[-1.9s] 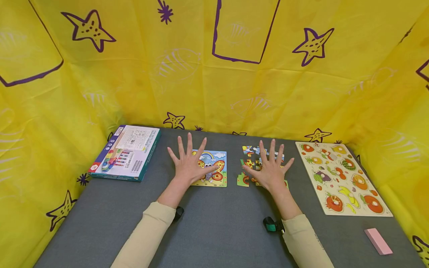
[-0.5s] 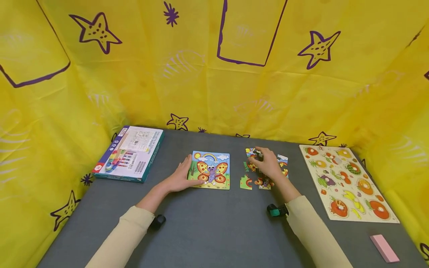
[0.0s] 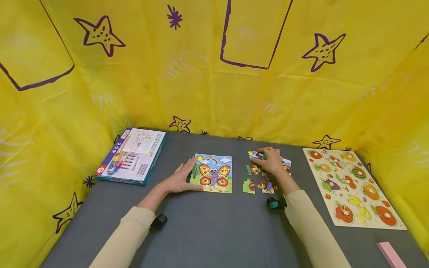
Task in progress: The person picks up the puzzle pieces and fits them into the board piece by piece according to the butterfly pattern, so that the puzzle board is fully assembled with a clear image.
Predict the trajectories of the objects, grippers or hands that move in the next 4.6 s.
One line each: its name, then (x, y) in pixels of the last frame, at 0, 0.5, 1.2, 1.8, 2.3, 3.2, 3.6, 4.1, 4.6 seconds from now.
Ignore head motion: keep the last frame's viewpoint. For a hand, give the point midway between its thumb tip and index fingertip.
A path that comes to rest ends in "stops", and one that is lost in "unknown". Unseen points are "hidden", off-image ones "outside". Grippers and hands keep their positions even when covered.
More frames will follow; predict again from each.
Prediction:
sun corner puzzle piece: (255, 155) (254, 155) (243, 153) (204, 159) stops
right hand: (254, 155) (254, 156) (244, 150) (210, 157) (203, 158) (203, 161) stops

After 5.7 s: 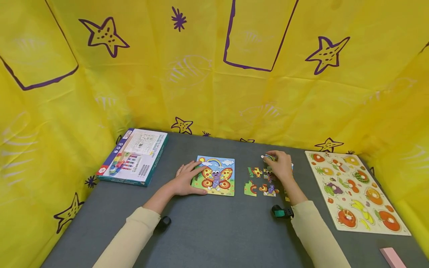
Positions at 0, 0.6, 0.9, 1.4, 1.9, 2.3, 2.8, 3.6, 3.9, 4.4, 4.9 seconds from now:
blue rainbow puzzle piece: (268, 158) (269, 158) (265, 157) (235, 157) (217, 163) (214, 163) stops
right hand: (264, 156) (272, 161) (270, 156) (239, 156) (220, 159) (217, 160) (216, 161) (216, 165) stops

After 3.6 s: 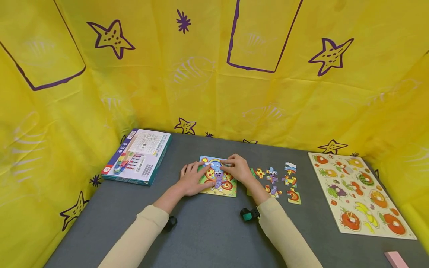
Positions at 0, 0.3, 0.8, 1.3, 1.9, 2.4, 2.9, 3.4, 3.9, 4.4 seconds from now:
cloud corner puzzle piece: (290, 166) (290, 166) (290, 166) (290, 166) (290, 166) (290, 166) (290, 165) (290, 166) (292, 164) (259, 161)
right hand: (218, 166) (218, 166) (218, 166) (218, 166) (226, 161) (267, 156) (291, 164) (291, 168) (294, 164) (262, 159)

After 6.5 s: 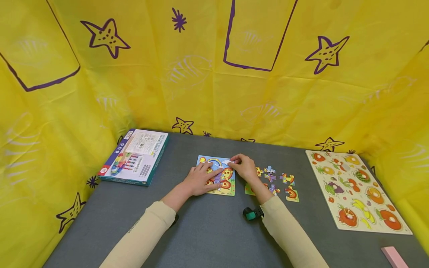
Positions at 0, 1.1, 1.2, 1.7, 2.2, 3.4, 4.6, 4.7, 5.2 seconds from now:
green and yellow wing puzzle piece: (259, 172) (259, 172) (259, 172) (259, 172) (259, 172) (256, 171) (215, 172) (211, 172) (204, 172)
left hand: (220, 178) (219, 177) (219, 177) (220, 175) (205, 169) unknown
right hand: (228, 163) (226, 166) (226, 167) (228, 170) (251, 166) (257, 172) (219, 171) (215, 172) (206, 171)

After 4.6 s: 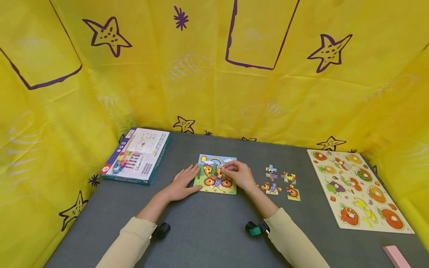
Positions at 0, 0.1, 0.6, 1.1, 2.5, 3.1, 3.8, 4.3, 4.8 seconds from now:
green and yellow wing puzzle piece: (217, 170) (213, 171) (206, 171) stops
right hand: (220, 170) (216, 171) (208, 169) (207, 169) (204, 174) (205, 173) (225, 164) (262, 165) (271, 174)

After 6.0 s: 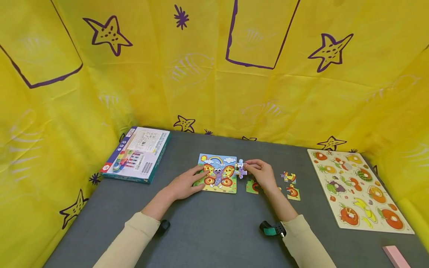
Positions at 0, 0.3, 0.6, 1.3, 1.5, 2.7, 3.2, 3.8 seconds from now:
purple butterfly face puzzle piece: (241, 169) (224, 172) (218, 172) stops
right hand: (243, 165) (226, 166) (218, 167) (217, 169) (216, 168) (218, 172) (263, 169) (291, 179)

